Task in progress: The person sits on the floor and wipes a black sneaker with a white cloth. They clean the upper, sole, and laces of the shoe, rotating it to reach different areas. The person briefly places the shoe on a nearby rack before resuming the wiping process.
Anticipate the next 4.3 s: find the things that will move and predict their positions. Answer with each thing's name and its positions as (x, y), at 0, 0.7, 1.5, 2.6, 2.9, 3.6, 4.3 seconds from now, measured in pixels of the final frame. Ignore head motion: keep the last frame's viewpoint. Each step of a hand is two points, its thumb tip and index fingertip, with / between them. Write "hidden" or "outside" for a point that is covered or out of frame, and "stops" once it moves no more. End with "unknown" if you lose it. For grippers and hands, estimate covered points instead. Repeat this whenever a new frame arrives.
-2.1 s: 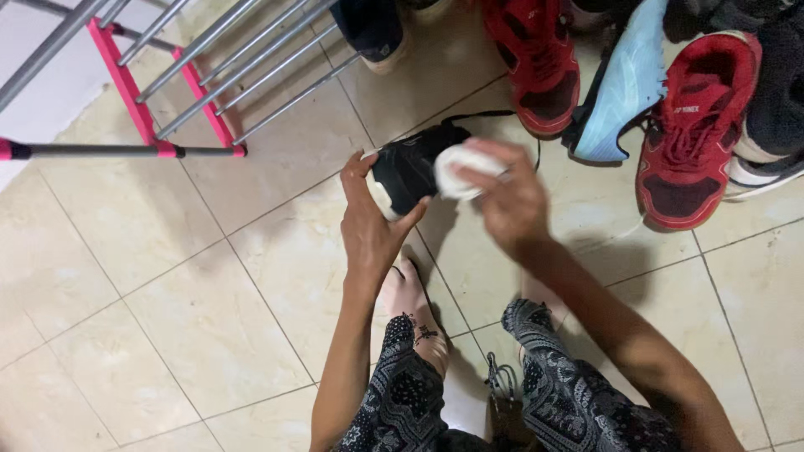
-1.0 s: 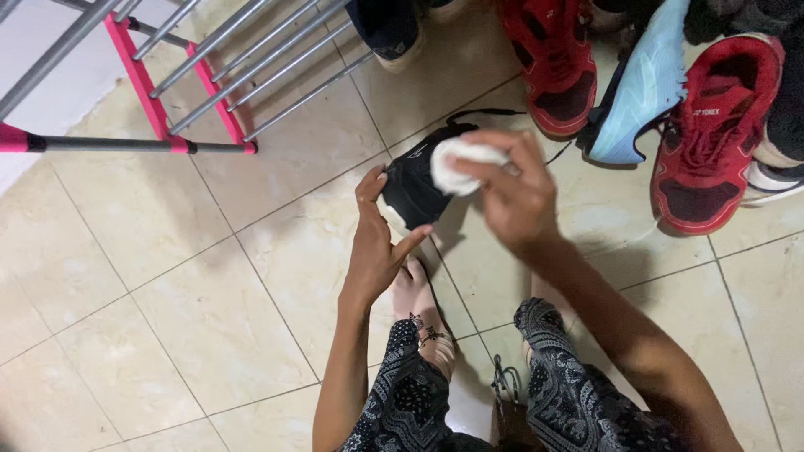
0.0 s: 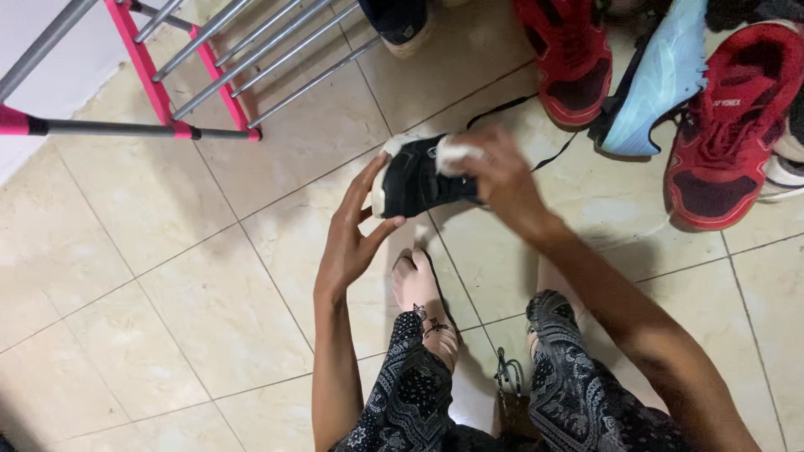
black sneaker with white sole: (423, 177) (425, 184) (404, 140) (416, 165) (425, 159) (404, 146) (410, 144)
crumpled white cloth: (456, 156) (460, 162) (440, 150) (483, 131) (468, 143) (480, 146) (452, 142)
left hand: (411, 222)/(385, 155) (406, 228)/(389, 167) (402, 166)/(348, 167) (418, 157)/(392, 129) (451, 177)/(410, 128) (378, 187)/(367, 136) (414, 165)/(377, 130)
right hand: (455, 170)/(443, 169) (488, 156)/(462, 158) (467, 155)/(443, 147) (500, 138)/(472, 123) (480, 156)/(459, 141) (499, 159)/(473, 145) (472, 151)/(451, 140)

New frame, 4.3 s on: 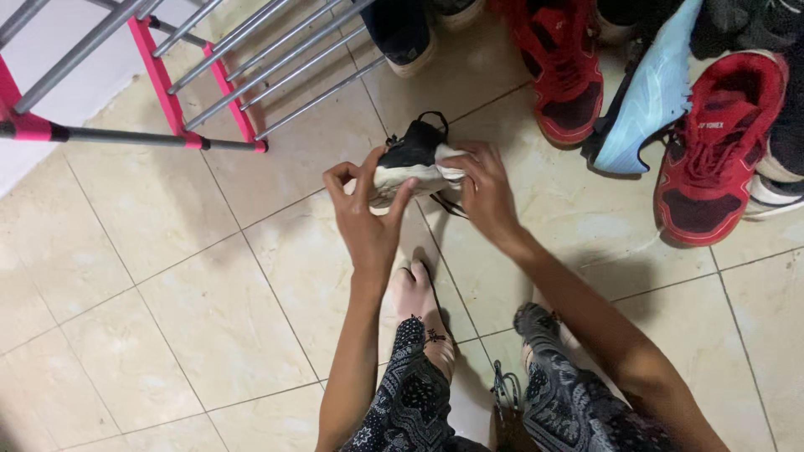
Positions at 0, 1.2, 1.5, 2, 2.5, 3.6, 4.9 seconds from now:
black sneaker with white sole: (412, 163) (439, 180) (477, 176) (463, 202) (463, 206) (514, 181) (529, 184)
crumpled white cloth: (451, 163) (507, 139) (542, 133) (494, 151) (527, 175) (569, 149) (566, 120)
left hand: (415, 183)/(381, 150) (434, 200)/(402, 161) (452, 215)/(458, 174) (459, 230)/(427, 179) (429, 228)/(412, 198) (499, 213)/(456, 146) (522, 230)/(489, 160)
right hand: (470, 172)/(450, 161) (510, 149)/(504, 127) (541, 148)/(540, 125) (512, 166)/(490, 152) (532, 170)/(528, 154) (572, 177)/(573, 135) (578, 142)/(546, 120)

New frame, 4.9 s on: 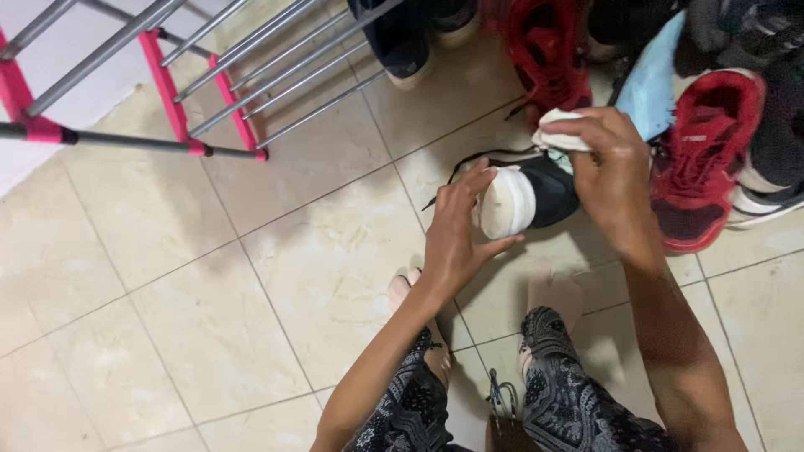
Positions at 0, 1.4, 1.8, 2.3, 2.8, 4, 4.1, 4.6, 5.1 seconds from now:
black sneaker with white sole: (525, 196) (476, 221) (464, 217) (442, 213) (484, 189) (464, 176) (470, 180) (496, 182) (496, 184)
crumpled white cloth: (560, 136) (501, 191) (500, 190) (514, 196) (550, 181) (477, 192) (486, 217) (531, 145) (541, 156)
left hand: (518, 241)/(488, 172) (468, 223)/(446, 179) (449, 216)/(427, 181) (417, 209)/(394, 181) (456, 236)/(437, 216) (470, 236)/(435, 192) (468, 234)/(438, 190) (474, 232)/(466, 188) (484, 245)/(470, 193)
right hand: (571, 157)/(542, 135) (520, 199)/(499, 189) (509, 200)/(491, 184) (519, 202)/(503, 184) (547, 182)/(540, 167) (485, 201)/(473, 186) (492, 207)/(478, 195) (518, 169)/(511, 152) (549, 163)/(538, 147)

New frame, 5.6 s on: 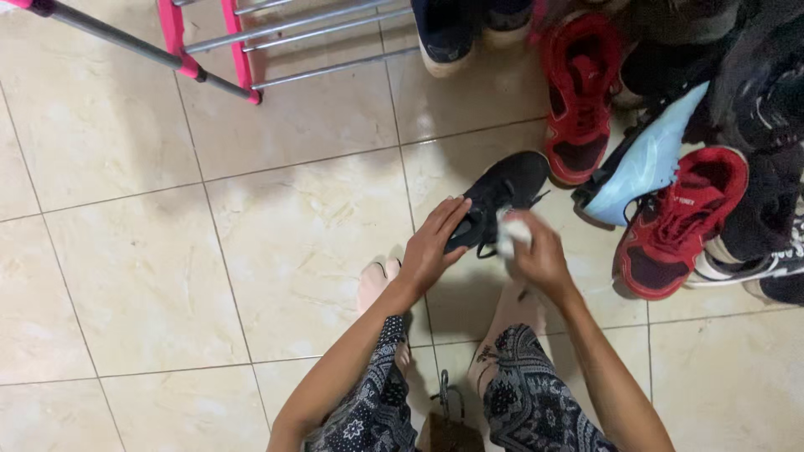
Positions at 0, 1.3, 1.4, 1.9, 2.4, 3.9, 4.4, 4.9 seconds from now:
black sneaker with white sole: (498, 198) (476, 202) (487, 204) (480, 196) (453, 197) (487, 194) (489, 200) (475, 208)
crumpled white cloth: (511, 232) (538, 167) (525, 185) (530, 208) (481, 209) (541, 179) (554, 187) (548, 190)
left hand: (465, 249)/(469, 198) (472, 222)/(441, 160) (486, 236)/(456, 161) (483, 241)/(436, 157) (456, 233)/(400, 177) (500, 166)/(464, 135) (464, 231)/(441, 196) (440, 241)/(421, 213)
right hand: (526, 228)/(517, 207) (530, 182)/(532, 161) (538, 203)/(534, 182) (544, 225)/(538, 206) (513, 225)/(484, 202) (524, 189)/(537, 162) (561, 217)/(545, 184) (548, 216)/(531, 184)

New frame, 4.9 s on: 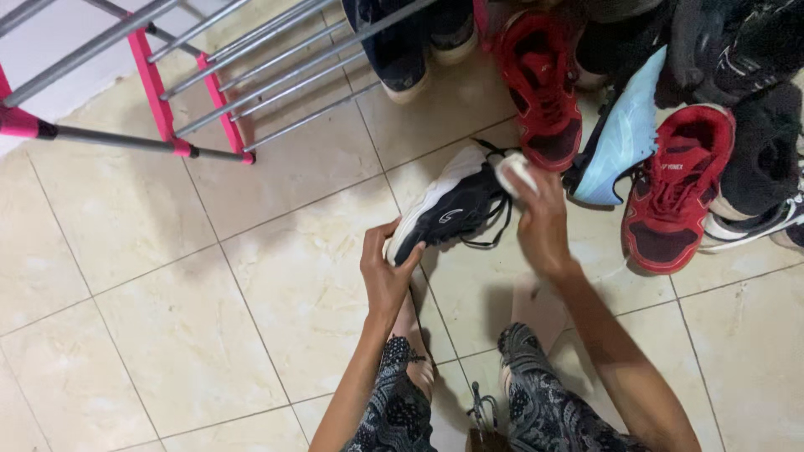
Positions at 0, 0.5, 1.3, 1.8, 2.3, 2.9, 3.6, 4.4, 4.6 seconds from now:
black sneaker with white sole: (448, 205) (447, 203) (420, 210) (436, 201) (444, 207) (451, 196) stops
crumpled white cloth: (516, 175) (513, 178) (489, 215) (527, 185) (501, 159) (525, 191) (476, 212) (477, 185) (488, 186)
left hand: (421, 242)/(398, 219) (435, 252)/(402, 215) (422, 236)/(374, 176) (437, 237)/(380, 200) (431, 257)/(397, 216) (456, 221)/(456, 201) (453, 215)/(452, 209) stops
right hand: (523, 199)/(499, 171) (509, 198)/(512, 165) (499, 221)/(477, 202) (518, 201)/(520, 174) (508, 184)/(490, 153) (521, 201)/(529, 169) (476, 235)/(471, 203) (490, 197)/(492, 165) (499, 195)/(483, 175)

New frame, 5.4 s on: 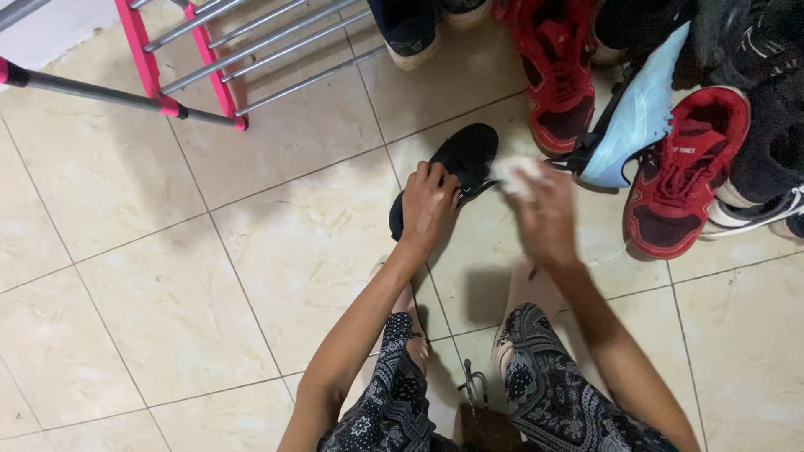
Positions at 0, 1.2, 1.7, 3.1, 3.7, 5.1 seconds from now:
black sneaker with white sole: (446, 178) (465, 173) (468, 194) (436, 185) (438, 200) (439, 199)
crumpled white cloth: (516, 176) (524, 174) (518, 172) (502, 172) (540, 189) (644, 178)
left hand: (456, 191)/(455, 187) (451, 183)/(436, 143) (443, 223)/(429, 181) (396, 221)/(396, 203) (395, 217)/(379, 195) (475, 252)/(481, 234)
right hand: (519, 199)/(522, 177) (526, 172)/(523, 143) (524, 182)/(510, 158) (510, 187)/(510, 161) (538, 193)/(551, 170) (639, 183)/(657, 168)

